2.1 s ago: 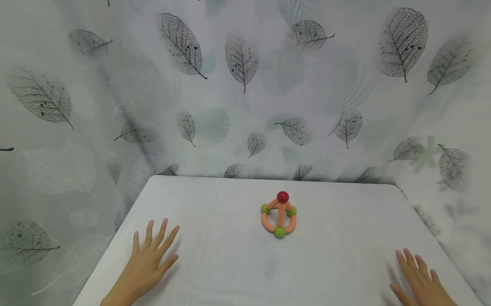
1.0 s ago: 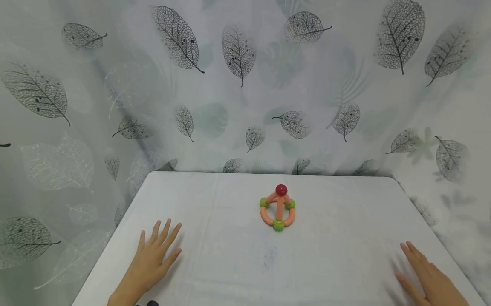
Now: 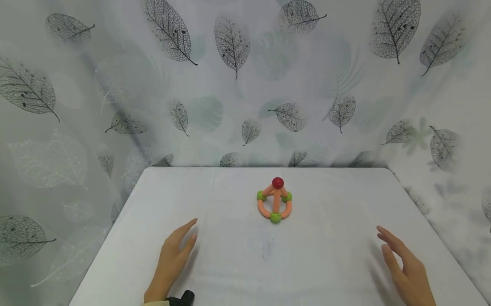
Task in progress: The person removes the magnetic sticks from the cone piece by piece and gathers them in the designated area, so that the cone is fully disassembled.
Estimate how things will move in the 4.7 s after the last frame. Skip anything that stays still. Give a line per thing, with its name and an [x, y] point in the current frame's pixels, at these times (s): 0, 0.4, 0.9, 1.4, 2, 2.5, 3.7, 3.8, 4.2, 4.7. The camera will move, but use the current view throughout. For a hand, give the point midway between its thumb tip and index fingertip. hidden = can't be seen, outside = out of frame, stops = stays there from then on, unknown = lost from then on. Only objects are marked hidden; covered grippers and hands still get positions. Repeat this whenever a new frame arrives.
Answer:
red magnetic ball: [278, 183] [278, 183] [278, 183] [278, 183] [278, 183] [278, 183] [272, 200] stops
straight orange magnetic stick: [276, 201] [276, 201] [276, 201] [276, 201] [276, 201] [276, 201] [278, 217] stops
straight orange magnetic stick: [269, 190] [269, 190] [269, 190] [269, 190] [269, 190] [269, 190] [262, 213] stops
orange ring with green balls: [275, 205] [275, 205] [275, 205] [275, 205] [275, 205] [275, 205] [269, 223] stops
left hand: [198, 227] [207, 224] [217, 220] [237, 214] [256, 212] [258, 215] [257, 216] [258, 216] [262, 219] [264, 219]
right hand: [383, 236] [366, 231] [342, 225] [315, 223] [290, 216] [280, 218] [280, 225] [280, 224] [282, 224] [282, 218]

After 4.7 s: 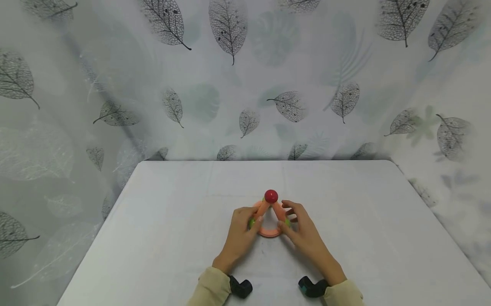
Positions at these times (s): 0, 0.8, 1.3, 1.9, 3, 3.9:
left hand: [263, 214] [271, 208] stops
right hand: [283, 212] [278, 198] [271, 198] stops

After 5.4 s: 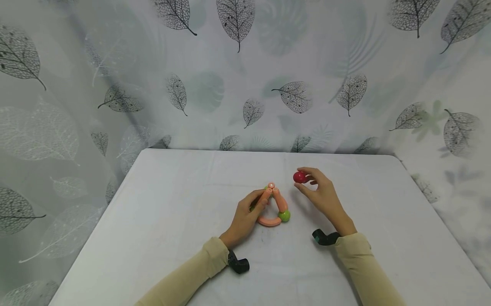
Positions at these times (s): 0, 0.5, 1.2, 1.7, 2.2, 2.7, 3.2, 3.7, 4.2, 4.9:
red magnetic ball: [299, 177] [297, 187] [295, 190] stops
straight orange magnetic stick: [280, 201] [280, 201] [280, 201] [280, 201] [280, 201] [278, 199] [276, 197] [282, 193] stops
straight orange magnetic stick: [264, 198] [264, 198] [264, 198] [264, 198] [264, 198] [262, 198] [259, 195] [254, 190] stops
straight orange magnetic stick: [271, 187] [271, 187] [271, 187] [271, 187] [271, 187] [270, 185] [265, 182] [259, 177] stops
orange ring with green balls: [270, 209] [270, 209] [270, 209] [270, 209] [270, 209] [269, 208] [265, 204] [260, 198] stops
left hand: [271, 196] [272, 198] [272, 199] [270, 200] [271, 208] [269, 210] [266, 206] [261, 201] [256, 203] [256, 203]
right hand: [299, 178] [300, 187] [299, 190] [297, 186] [285, 200] [280, 209] [280, 208] [279, 202] stops

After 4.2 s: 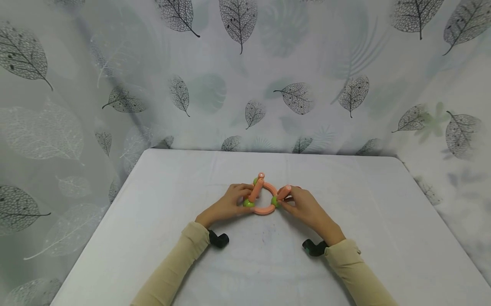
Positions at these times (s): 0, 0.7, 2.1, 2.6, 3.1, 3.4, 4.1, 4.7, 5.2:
straight orange magnetic stick: [283, 194] [286, 192] [309, 186] stops
straight orange magnetic stick: [255, 190] [255, 190] [255, 190] [255, 190] [255, 190] [255, 190] [261, 196] stops
right hand: [280, 202] [284, 200] [318, 193] [318, 195] [318, 192] [307, 187] [269, 194] [268, 197] [266, 201]

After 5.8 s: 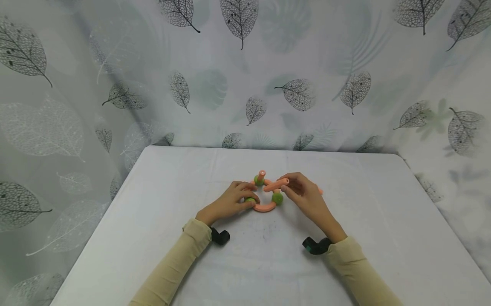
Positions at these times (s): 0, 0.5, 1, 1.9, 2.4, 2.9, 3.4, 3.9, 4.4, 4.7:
straight orange magnetic stick: [277, 184] [295, 173] [319, 166] [321, 177] [318, 180] stops
straight orange magnetic stick: [261, 176] [261, 176] [261, 176] [261, 176] [261, 176] [265, 180] [265, 183] [266, 185] [268, 192] [268, 193]
orange ring with green balls: [263, 196] [263, 196] [263, 196] [263, 196] [262, 197] [263, 200] [262, 202] [262, 204] [261, 209] [261, 211]
right hand: [284, 185] [304, 172] [328, 167] [330, 179] [330, 183] [329, 186] [329, 180] [319, 176] [286, 191] [279, 197]

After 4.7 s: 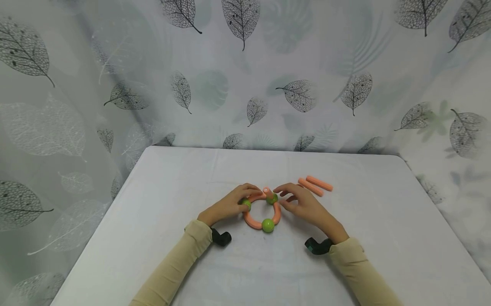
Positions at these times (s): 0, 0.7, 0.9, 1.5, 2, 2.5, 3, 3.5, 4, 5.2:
straight orange magnetic stick: [269, 194] [267, 196] [269, 200] [269, 201] [276, 195] [278, 194] [279, 192] [289, 194] [297, 199] [299, 202]
left hand: [257, 201] [259, 202] [258, 201] [259, 201] [260, 201] [260, 201] [260, 200] [259, 202] [257, 215] [261, 229]
right hand: [279, 198] [271, 201] [273, 203] [271, 204] [274, 200] [275, 201] [276, 197] [293, 200] [307, 203] [310, 204]

